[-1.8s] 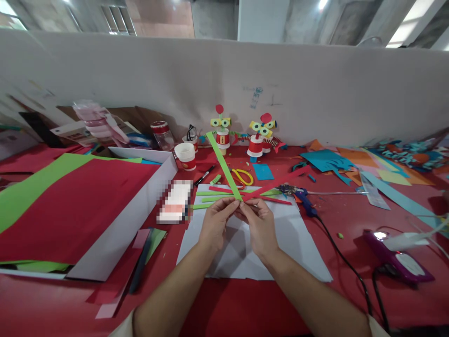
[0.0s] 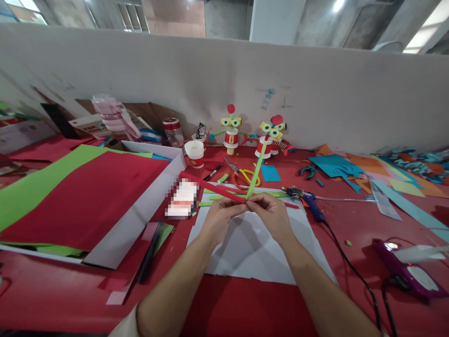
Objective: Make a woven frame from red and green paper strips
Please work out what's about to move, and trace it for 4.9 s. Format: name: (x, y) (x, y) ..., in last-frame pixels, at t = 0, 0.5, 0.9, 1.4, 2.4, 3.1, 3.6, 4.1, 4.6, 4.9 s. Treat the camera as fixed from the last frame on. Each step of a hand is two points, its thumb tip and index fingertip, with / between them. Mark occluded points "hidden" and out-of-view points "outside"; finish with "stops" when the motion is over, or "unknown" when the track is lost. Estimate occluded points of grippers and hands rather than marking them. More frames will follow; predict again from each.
left hand: (247, 207)/(246, 204) (245, 202)/(246, 205) (248, 204)/(243, 208) (247, 202)/(245, 207) (241, 199)/(239, 202) (249, 203)/(245, 202) (243, 203)/(240, 201) (243, 206)/(237, 198) (243, 203)/(238, 198) (243, 205)/(240, 203)
right hand: (247, 203)/(248, 203) (245, 204)/(245, 207) (246, 205)/(250, 212) (247, 204)/(247, 209) (245, 205)/(246, 208) (248, 203)/(251, 206) (248, 211)/(248, 201) (240, 211)/(241, 207) (240, 209)/(241, 203) (247, 206)/(245, 204)

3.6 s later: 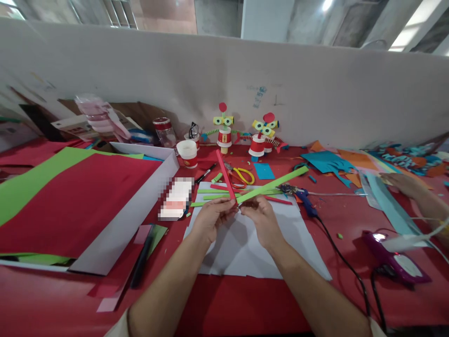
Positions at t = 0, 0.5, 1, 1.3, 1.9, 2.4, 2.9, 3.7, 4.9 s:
left hand: (237, 200)/(234, 199) (236, 203)/(230, 196) (236, 201)/(232, 196) (237, 203)/(233, 201) (237, 205)/(237, 203) (240, 201)/(242, 201) (241, 200)/(238, 196) (236, 201)/(227, 190) (243, 201)/(240, 197)
right hand: (242, 208)/(242, 199) (233, 209)/(234, 205) (233, 207)/(235, 201) (240, 204)/(238, 201) (238, 205)/(239, 202) (241, 202)/(249, 197) (237, 204)/(237, 202) (237, 203)/(236, 200) (243, 199)/(243, 196)

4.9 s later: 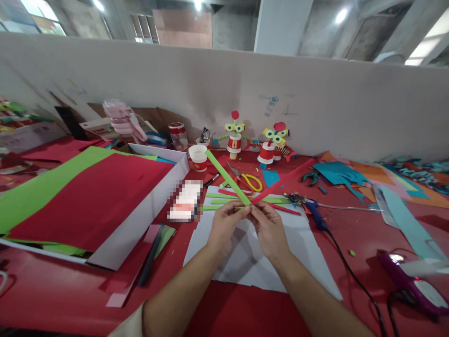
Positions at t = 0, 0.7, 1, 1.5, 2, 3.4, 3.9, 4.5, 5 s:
right hand: (252, 206)/(252, 204) (248, 208)/(244, 210) (249, 209)/(248, 212) (249, 209)/(247, 208) (249, 209)/(248, 206) (250, 208)/(249, 212) (248, 209)/(245, 208) (246, 209)/(243, 200) (247, 207)/(249, 201)

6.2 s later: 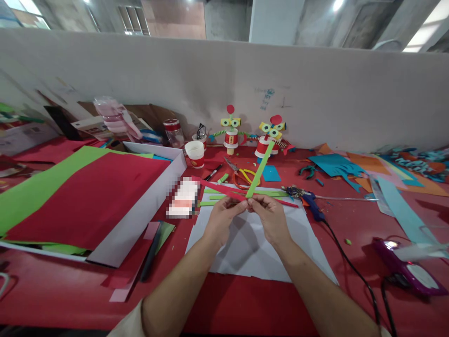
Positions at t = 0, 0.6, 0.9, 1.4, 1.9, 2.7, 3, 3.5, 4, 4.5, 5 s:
left hand: (248, 201)/(247, 202) (245, 201)/(246, 203) (244, 201)/(242, 206) (244, 202)/(238, 202) (246, 202)/(238, 203) (245, 199)/(241, 200) (247, 200)/(245, 198) stops
right hand: (248, 200)/(249, 200) (244, 204)/(246, 204) (243, 206)/(244, 202) (242, 207)/(242, 202) (241, 207)/(243, 204) (247, 200)/(246, 198) stops

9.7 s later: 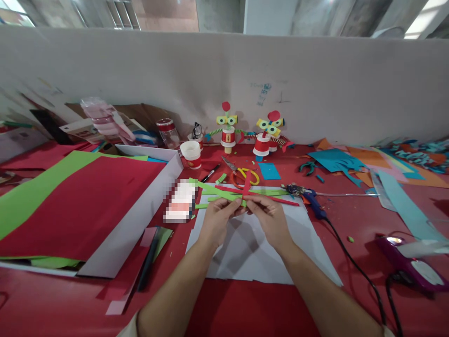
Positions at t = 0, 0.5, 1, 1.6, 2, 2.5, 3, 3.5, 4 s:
left hand: (244, 200)/(241, 205) (248, 203)/(249, 202) (246, 203)/(245, 206) (247, 203)/(245, 207) (249, 206)/(245, 207) (242, 203)/(235, 202) (244, 210)/(234, 206) (243, 209)/(235, 201) (242, 204)/(235, 201)
right hand: (249, 201)/(246, 197) (248, 200)/(246, 202) (255, 195)/(249, 201) (249, 202)/(248, 213) (250, 202)/(251, 215) (241, 208)/(245, 204) (241, 212)/(241, 203) (242, 210)/(242, 207) (241, 208)/(241, 206)

